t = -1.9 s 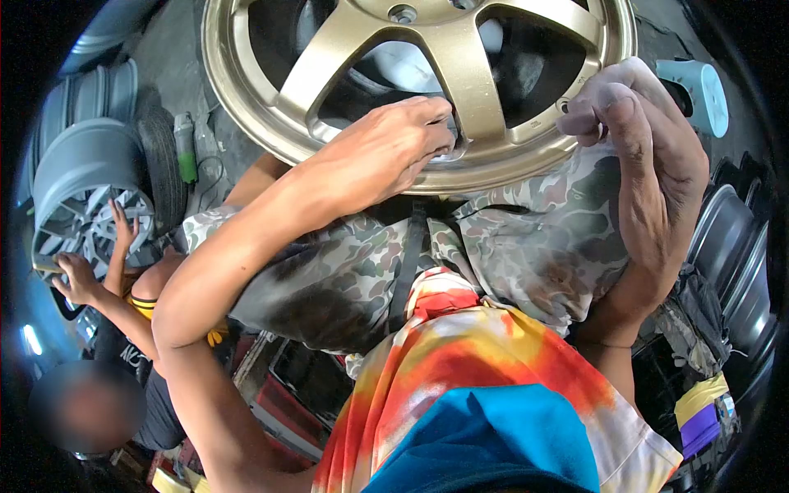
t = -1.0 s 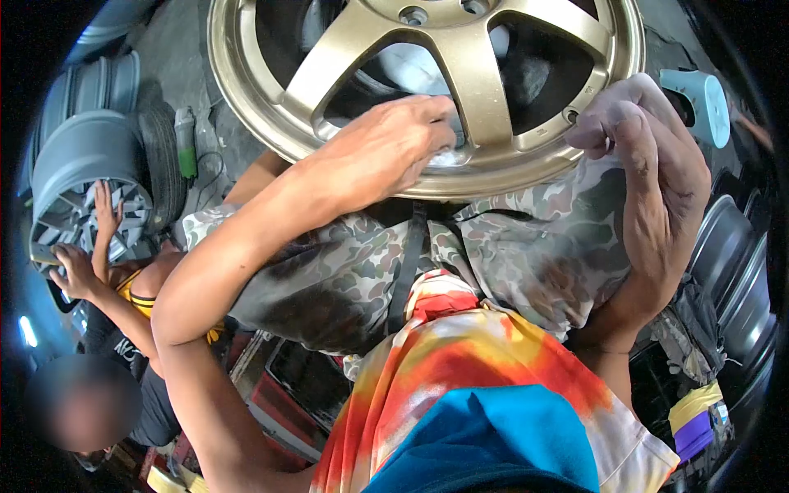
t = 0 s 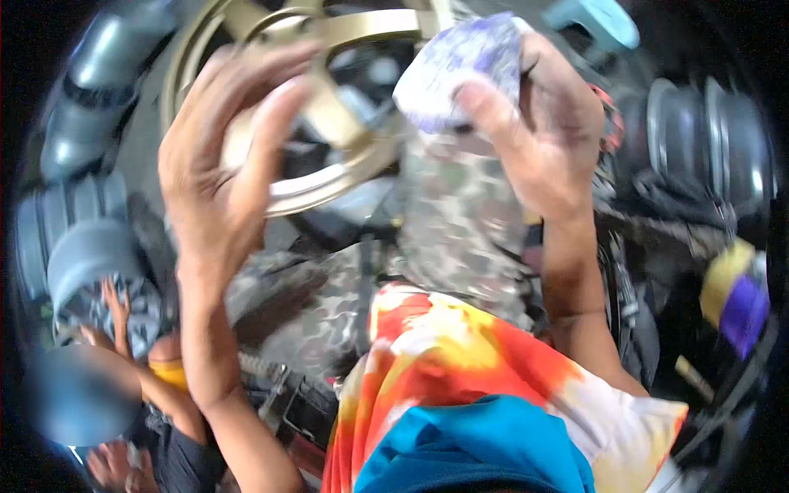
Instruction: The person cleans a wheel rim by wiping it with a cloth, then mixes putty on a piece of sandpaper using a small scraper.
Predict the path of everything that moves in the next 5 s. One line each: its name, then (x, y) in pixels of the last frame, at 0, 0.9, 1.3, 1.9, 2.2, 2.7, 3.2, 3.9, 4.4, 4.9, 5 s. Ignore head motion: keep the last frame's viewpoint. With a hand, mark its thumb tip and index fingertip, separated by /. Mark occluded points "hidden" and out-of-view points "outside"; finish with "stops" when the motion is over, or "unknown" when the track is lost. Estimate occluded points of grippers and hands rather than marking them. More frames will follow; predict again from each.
purple sandpaper piece: (456, 70) (496, 210) hidden hidden hidden hidden hidden hidden hidden hidden hidden
white cloth: hidden (460, 18) (460, 18) (460, 3) outside outside outside (214, 81) (313, 27) (255, 189) (314, 179)
left hand: (290, 84)/(301, 66) (303, 193)/(288, 196) (136, 231)/(161, 236) (155, 194)/(175, 211) (177, 128)/(188, 123) unknown
right hand: (463, 90)/(460, 57) (511, 207)/(521, 207) (513, 41)/(519, 45) outside unknown

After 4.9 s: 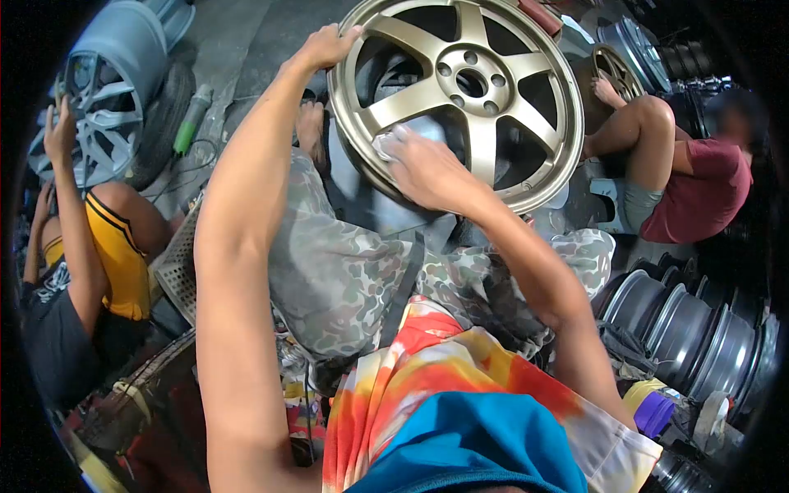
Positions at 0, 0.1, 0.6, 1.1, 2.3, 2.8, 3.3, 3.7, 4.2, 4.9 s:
white cloth: (387, 144) (444, 182) (456, 127) (469, 166) (460, 193) (462, 190) (396, 144) (398, 154) (434, 165) (619, 243)
left hand: (362, 25)/(339, 28) (368, 19)/(345, 24) (363, 20)/(351, 26) (365, 20)/(351, 23) (364, 19)/(352, 23) (364, 20)/(354, 27) (365, 19)/(354, 27) (362, 18)/(348, 23) outside (615, 251)/(612, 237)
right hand: (395, 164)/(387, 142) (440, 191)/(429, 174) (460, 132)/(455, 113) (489, 169)/(480, 171) (467, 208)/(466, 202) (468, 205)/(468, 201) (408, 163)/(398, 149) (390, 155)/(393, 146) (437, 164)/(428, 140) (643, 266)/(628, 256)

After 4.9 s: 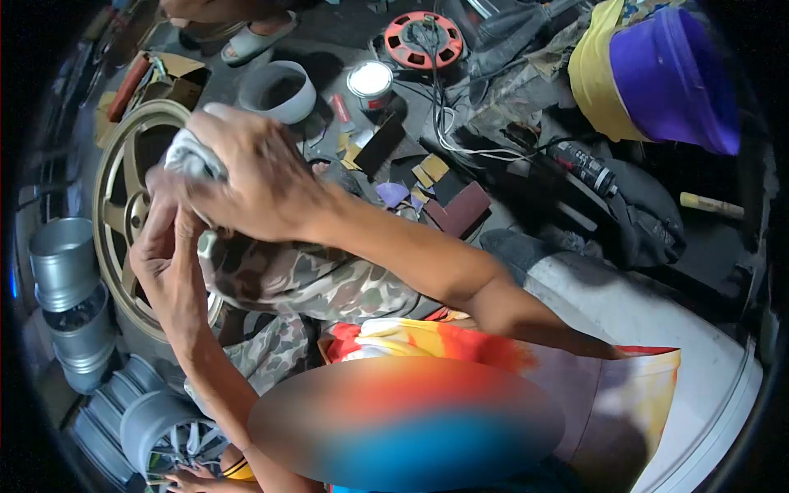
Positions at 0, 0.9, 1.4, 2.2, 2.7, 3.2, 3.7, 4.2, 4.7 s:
white cloth: (194, 160) (435, 171) hidden hidden hidden hidden hidden hidden (436, 176)
small metal scraper: hidden hidden hidden hidden hidden hidden hidden (216, 433) (185, 104)
left hand: (185, 202)/(190, 174) (298, 331)/(295, 314) (345, 326)/(346, 319) (304, 402)/(309, 404) (296, 365)/(296, 364) (310, 395)/(318, 395) (306, 407)/(313, 415) (243, 451)/(245, 450) (140, 196)/(146, 178)
right hand: (161, 187)/(199, 149) (392, 187)/(394, 182) (393, 204)/(393, 194) (303, 207)/(300, 195) (331, 186)/(331, 174) (354, 184)/(355, 172) (369, 173)/(370, 163) (276, 118)/(284, 112) (227, 28)/(214, 55)

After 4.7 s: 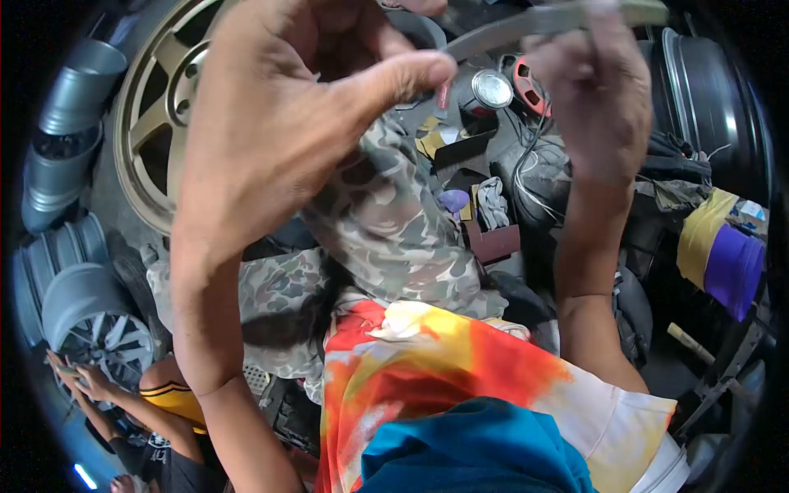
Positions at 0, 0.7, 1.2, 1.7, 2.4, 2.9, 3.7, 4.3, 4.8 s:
small metal scraper: (549, 21) (489, 85) (494, 88) (477, 90) (456, 141) (466, 139) (513, 128) (517, 95) (518, 85)
round metal can lid: (492, 88) (492, 88) (490, 85) (480, 81) (436, 108) stops
yellow sandpaper piece: (429, 143) (429, 143) (429, 143) (429, 143) (429, 143) (426, 137) (429, 142) (320, 118) (256, 112)
left hand: (437, 19)/(427, 9) (372, 154)/(384, 127) (372, 153)/(382, 129) (373, 153)/(385, 126) (373, 159)/(374, 132) (367, 158)/(379, 123) (421, 139)/(415, 98) (356, 270)/(351, 252) (230, 101)/(232, 97)
right hand: (605, 20)/(549, 3) (480, 102)/(505, 74) (482, 97)/(514, 76) (473, 90)/(491, 73) (458, 151)/(464, 143) (438, 131)/(441, 129) (455, 122)/(459, 109) (550, 68)/(536, 71) (522, 74)/(523, 80)

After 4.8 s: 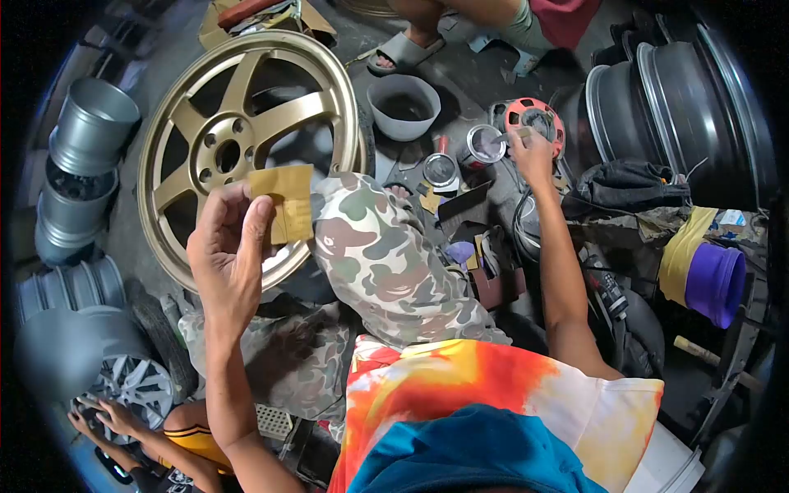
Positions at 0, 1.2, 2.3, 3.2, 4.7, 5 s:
small metal scraper: (508, 138) (530, 120) (347, 168) (265, 210) (255, 215) (276, 222)
yellow sandpaper piece: (282, 203) (279, 105) (195, 192) (174, 206) (182, 212) (181, 213)
left hand: (261, 198)/(261, 192) (280, 90)/(288, 101) (219, 135)/(253, 125) (166, 183)/(197, 180) (151, 207)/(190, 199) (155, 208)/(186, 201)
right hand: (511, 128)/(513, 132) (563, 127)/(556, 128) (407, 178)/(408, 169) (317, 217)/(272, 205) (294, 226)/(251, 211) (329, 225)/(283, 216)

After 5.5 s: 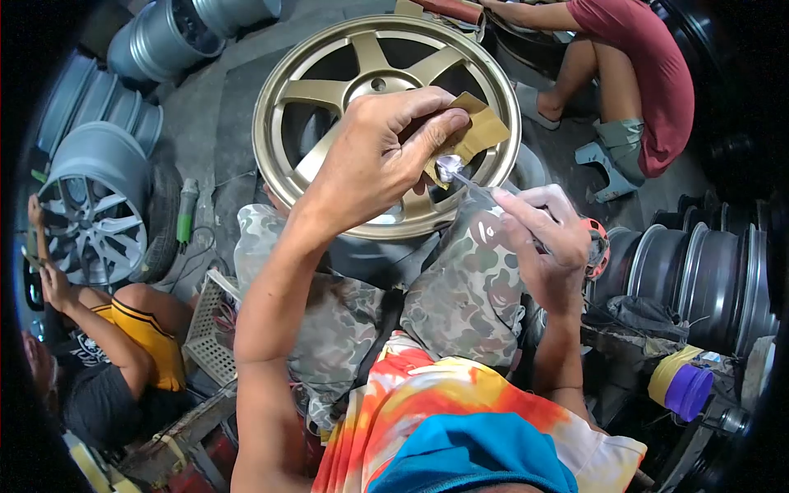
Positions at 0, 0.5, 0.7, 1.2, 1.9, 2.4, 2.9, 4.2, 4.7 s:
small metal scraper: (481, 192) (486, 203) (494, 197) (496, 197) (580, 254) (575, 252) (571, 251) (476, 187) (470, 198)
yellow sandpaper piece: (471, 136) (478, 153) (470, 135) (476, 137) (470, 148) (473, 144) (483, 145) (453, 128) (465, 134)
left hand: (459, 116)/(459, 113) (467, 138)/(462, 142) (467, 109)/(467, 129) (474, 111)/(482, 132) (470, 137)/(474, 121) (476, 121)/(477, 122) (488, 119)/(486, 129) (440, 109)/(441, 102) (449, 114)/(452, 114)
right hand: (509, 217)/(498, 190) (506, 220)/(491, 201) (516, 229)/(508, 204) (515, 226)/(516, 199) (586, 254)/(589, 249) (559, 234)/(558, 236) (577, 253)/(578, 252) (515, 207)/(501, 185) (502, 205)/(488, 191)

